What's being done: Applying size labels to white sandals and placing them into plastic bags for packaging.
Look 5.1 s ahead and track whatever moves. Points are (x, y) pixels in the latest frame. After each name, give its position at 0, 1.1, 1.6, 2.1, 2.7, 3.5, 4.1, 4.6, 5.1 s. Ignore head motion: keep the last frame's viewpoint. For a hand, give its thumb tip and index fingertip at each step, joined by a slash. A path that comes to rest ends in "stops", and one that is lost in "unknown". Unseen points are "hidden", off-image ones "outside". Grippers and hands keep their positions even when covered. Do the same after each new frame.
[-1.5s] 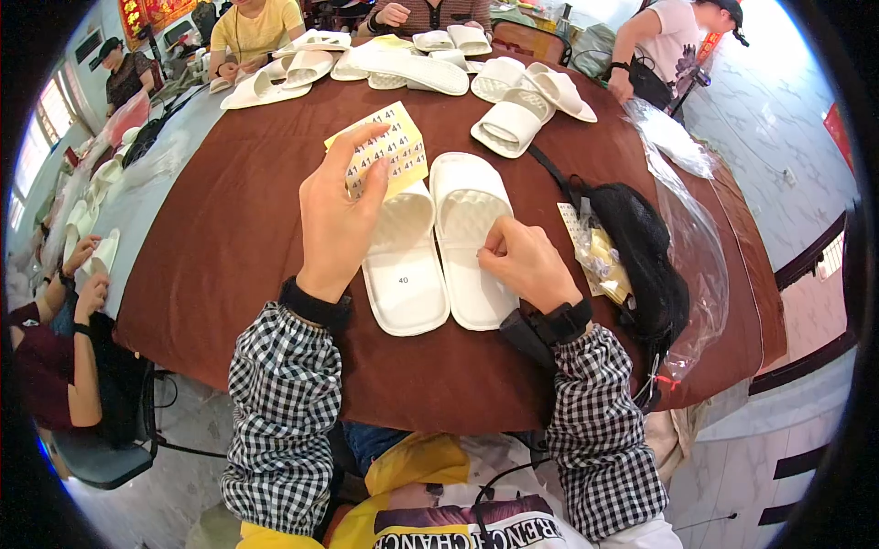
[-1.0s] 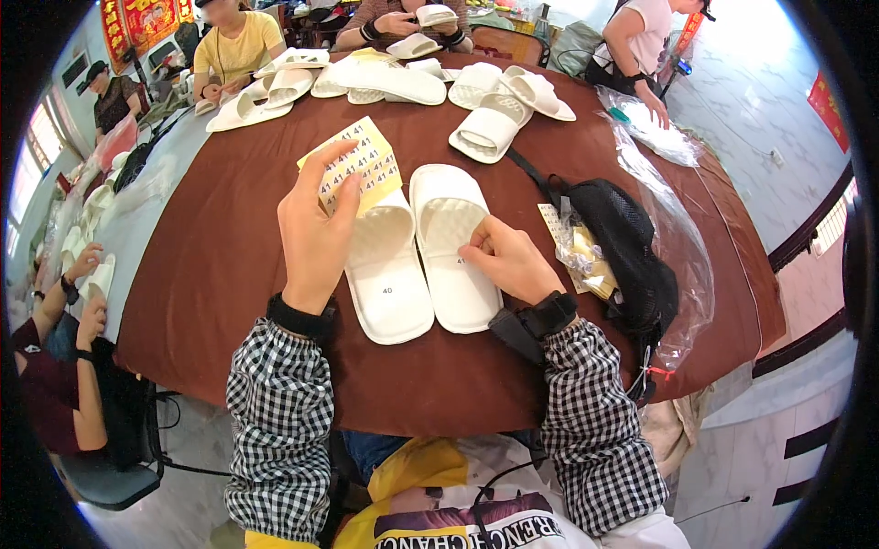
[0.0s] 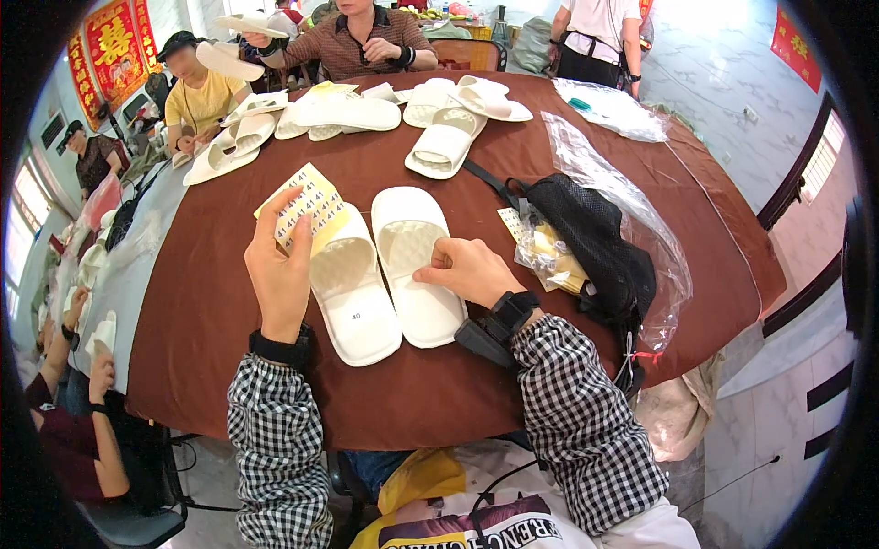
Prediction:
yellow size sticker sheet: (304, 210) (296, 198) (358, 261) (224, 239) (225, 218) (324, 185) (241, 201) (249, 197) (309, 200)
white sandal, size 40: (352, 288) (335, 289) (266, 293) (181, 282) (153, 292) stops
white sandal, size 41: (418, 266) (392, 267) (331, 256) (230, 242) (187, 241) stops
white sandal, size 36: (448, 137) (448, 137) (448, 137) (452, 140) (380, 210) (363, 247) (293, 251) (295, 258) (335, 271)
white slide sandal: (439, 150) (439, 150) (439, 150) (442, 153) (342, 226) (372, 311) (421, 216) (425, 243) (402, 263)
small 41 size sticker: (418, 279) (395, 276) hidden hidden hidden hidden hidden hidden hidden
small 43 size sticker: hidden hidden hidden hidden hidden hidden hidden (412, 263) (409, 286)
left hand: (307, 218)/(300, 194) (323, 241)/(298, 180) (382, 310)/(372, 252) (245, 289)/(230, 238) (254, 249)/(232, 204) (334, 231)/(331, 184) (259, 232)/(250, 192) (263, 236)/(255, 191) (318, 241)/(320, 201)
right hand: (421, 277)/(443, 273) (412, 254)/(419, 228) (415, 206)/(407, 192) (438, 163)/(452, 135) (352, 258)/(356, 220) (371, 353)/(334, 311) (413, 246)/(409, 233) (446, 263)/(452, 254) (439, 270)/(448, 269)

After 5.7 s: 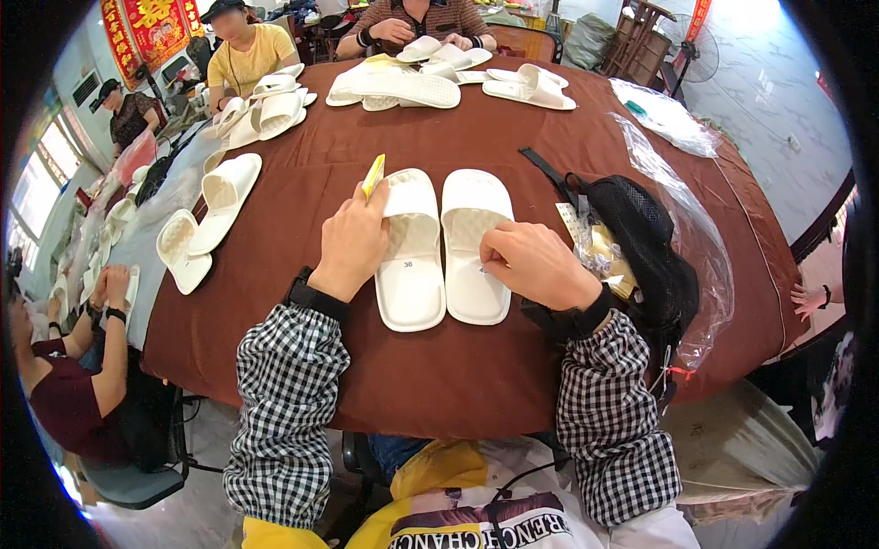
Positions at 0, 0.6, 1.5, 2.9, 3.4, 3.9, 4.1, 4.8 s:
yellow size sticker sheet: (374, 176) (373, 172) (370, 176) (433, 211) (457, 199) (454, 203) (455, 202) (418, 184)
small 43 size sticker: (483, 269) (504, 266) (617, 245) hidden hidden hidden hidden hidden
small 41 size sticker: hidden hidden hidden (468, 218) (488, 198) (483, 198) (483, 199) (493, 221)
left hand: (382, 220)/(382, 184) (384, 220)/(383, 179) (374, 220)/(381, 180) (434, 228)/(445, 189) (460, 213)/(464, 183) (457, 217)/(459, 186) (457, 217)/(459, 186) (424, 204)/(429, 170)
right hand: (493, 258)/(497, 257) (497, 263)/(504, 260) (617, 244)/(622, 243) (471, 228)/(472, 183) (491, 205)/(496, 191) (486, 204)/(492, 199) (487, 203)/(495, 199) (500, 221)/(502, 227)

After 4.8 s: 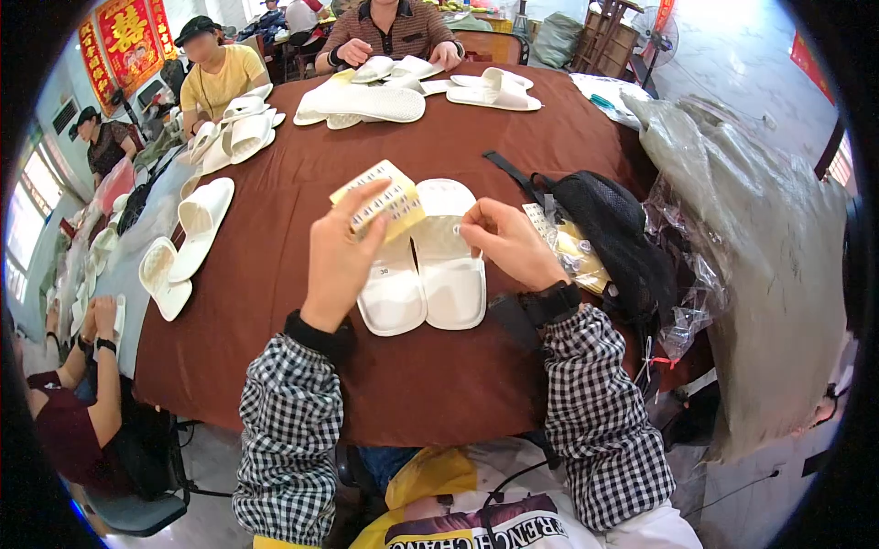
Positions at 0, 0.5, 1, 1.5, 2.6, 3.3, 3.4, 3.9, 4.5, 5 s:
yellow size sticker sheet: (379, 200) (348, 182) (348, 185) (350, 186) (337, 196) (339, 197) (338, 198) (331, 198) (341, 181) (363, 181)
white sandal, size 36: (389, 268) (389, 268) (389, 268) (389, 268) (371, 261) stops
small 41 size sticker: (457, 229) (455, 262) (456, 263) (457, 266) (448, 265) (455, 266) stops
left hand: (386, 219)/(389, 185) (367, 218)/(347, 167) (366, 219)/(347, 166) (368, 220)/(348, 169) (338, 237)/(327, 182) (341, 232)/(327, 181) (339, 234)/(324, 184) (339, 236)/(318, 184) (351, 231)/(331, 162) (374, 229)/(358, 161)
right hand: (464, 229)/(467, 234) (462, 259)/(469, 260) (465, 256)/(475, 256) (461, 260)/(474, 254) (454, 260)/(468, 254) (460, 256)/(467, 253) (460, 256)/(467, 251) (472, 268)/(469, 254) (488, 274)/(461, 266) (484, 275)/(456, 269)

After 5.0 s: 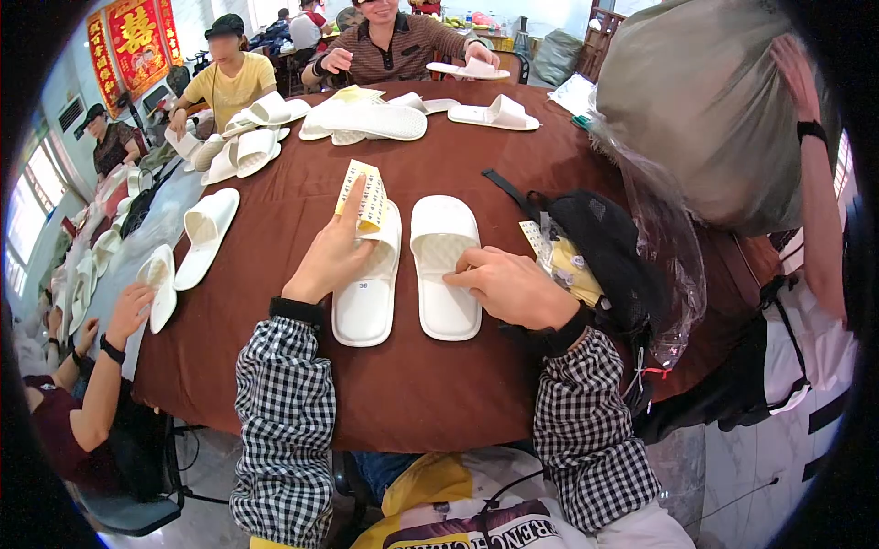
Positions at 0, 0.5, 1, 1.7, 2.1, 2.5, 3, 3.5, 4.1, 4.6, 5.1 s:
yellow size sticker sheet: (363, 195) (333, 210) (328, 214) (313, 215) (309, 224) (347, 209) (355, 207) (351, 201) (344, 208) (348, 206) (381, 198)
white sandal, size 36: (367, 273) (363, 279) (363, 280) (356, 281) (381, 268) (392, 264) (380, 253) (386, 252) (382, 254) (387, 253) (412, 247)
white slide sandal: (446, 268) (446, 268) (446, 268) (450, 282) (473, 226) (430, 240) (366, 257) (364, 257) (358, 261) (363, 258) (392, 252)
small 41 size sticker: (450, 279) (450, 279) (450, 279) (448, 294) (468, 228) hidden hidden hidden hidden hidden hidden
left hand: (372, 242)/(358, 176) (349, 251)/(324, 190) (348, 256)/(316, 196) (339, 252)/(301, 201) (341, 229)/(314, 223) (373, 244)/(347, 197) (393, 268)/(358, 197) (379, 258)/(353, 194) (373, 267)/(344, 199) (376, 264)/(350, 195) (409, 260)/(384, 192)
right hand: (477, 288)/(451, 281) (479, 289)/(455, 279) (477, 287)/(465, 282) (453, 256)/(459, 219) (498, 206)/(529, 183) (447, 245)/(468, 232) (435, 284)/(425, 248) (726, 336)/(732, 321) (628, 220)/(641, 195) (735, 245)/(738, 235) (736, 249)/(753, 231)

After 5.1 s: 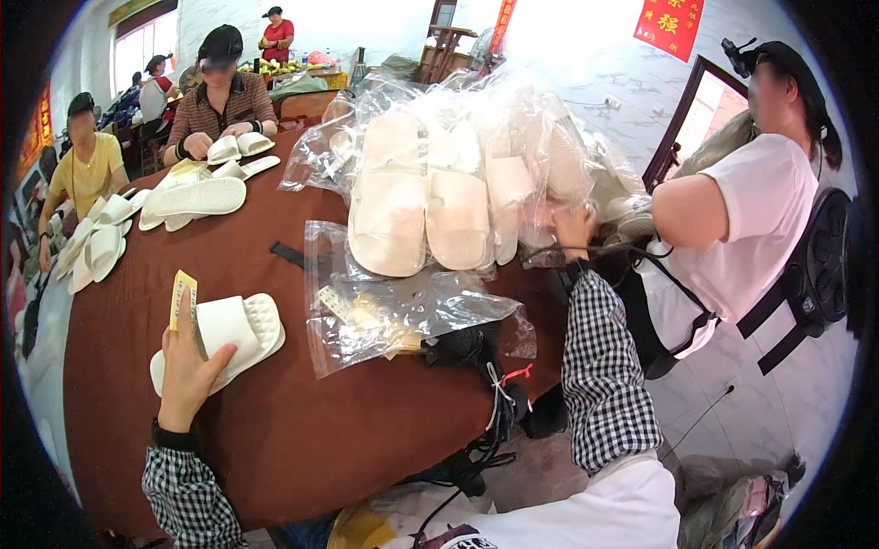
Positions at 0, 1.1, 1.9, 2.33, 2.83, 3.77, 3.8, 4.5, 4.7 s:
yellow size sticker sheet: (183, 301) (168, 310) (164, 313) (113, 326) (124, 325) (105, 335) (103, 334) (228, 284) (178, 263)
white sandal, size 36: (222, 340) (202, 353) (195, 359) (139, 364) (137, 361) (123, 363) (122, 363) stops
white slide sandal: (210, 349) (189, 363) (183, 369) (130, 376) (128, 375) (114, 381) stops
clear plastic bag: (419, 199) (395, 206) (447, 148) (470, 110) (551, 18) (475, 260) (474, 262) (337, 321) (247, 197)
left hand: (225, 353)/(184, 293) (222, 360)/(169, 302) (220, 360)/(167, 304) (161, 356)/(119, 313) (171, 360)/(129, 312) (135, 367)/(106, 326) (135, 368)/(105, 327) (233, 329)/(243, 309) (194, 298)/(187, 269)
right hand: (558, 221)/(571, 200) (415, 261)/(376, 223) (506, 109)/(502, 116) (541, 43)/(536, 46) outside (452, 209)/(429, 202) (451, 210)/(426, 205) (520, 280)/(497, 242) (560, 343)/(552, 293)

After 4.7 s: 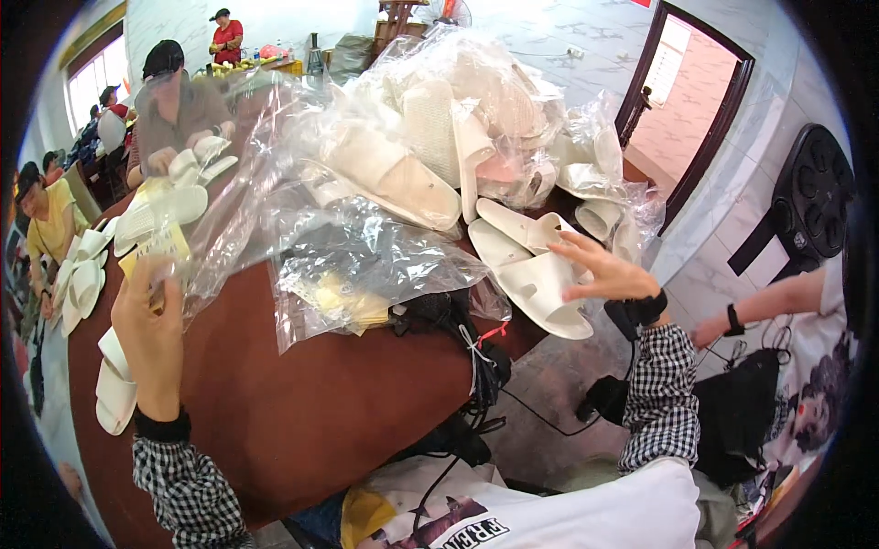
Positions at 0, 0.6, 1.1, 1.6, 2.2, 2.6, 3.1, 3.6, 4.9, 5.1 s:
yellow size sticker sheet: (157, 257) (401, 261) (411, 255) (426, 273) (425, 273) (424, 274) (409, 279) (415, 250) (148, 275) (132, 287)
white sandal, size 36: (118, 371) (118, 371) (118, 371) (118, 371) (118, 371) hidden (60, 440) (60, 440) hidden hidden
white slide sandal: (115, 388) (115, 388) (115, 388) (115, 388) (115, 388) (68, 438) hidden hidden hidden hidden
clear plastic bag: (231, 185) (445, 241) (445, 214) (459, 220) (425, 170) (425, 202) (430, 197) (435, 191) (152, 178) (139, 201)
pair of white sandals: (532, 268) (536, 303) (567, 314) (498, 183) (190, 362) (127, 395) (172, 366) stops
nested pair of white sandals: (385, 178) (385, 178) (385, 178) (385, 178) (385, 178) (385, 178) (385, 178) (385, 178) (359, 170) (320, 179)
left hand: (175, 287)/(166, 261) (396, 297)/(396, 280) (412, 288)/(412, 268) (422, 304)/(420, 287) (423, 289)/(424, 260) (363, 313)/(361, 285) (407, 309)/(409, 290) (407, 285)/(404, 265) (148, 283)/(152, 265) (136, 298)/(137, 280)
right hand: (565, 299)/(552, 245) (555, 300)/(559, 292) (590, 292)/(588, 299) (569, 167)/(550, 151) (170, 361)/(193, 339) (89, 387)/(98, 374) (157, 319)/(139, 292) (511, 108)/(496, 85) (380, 200)/(387, 176) (356, 169)/(357, 161)

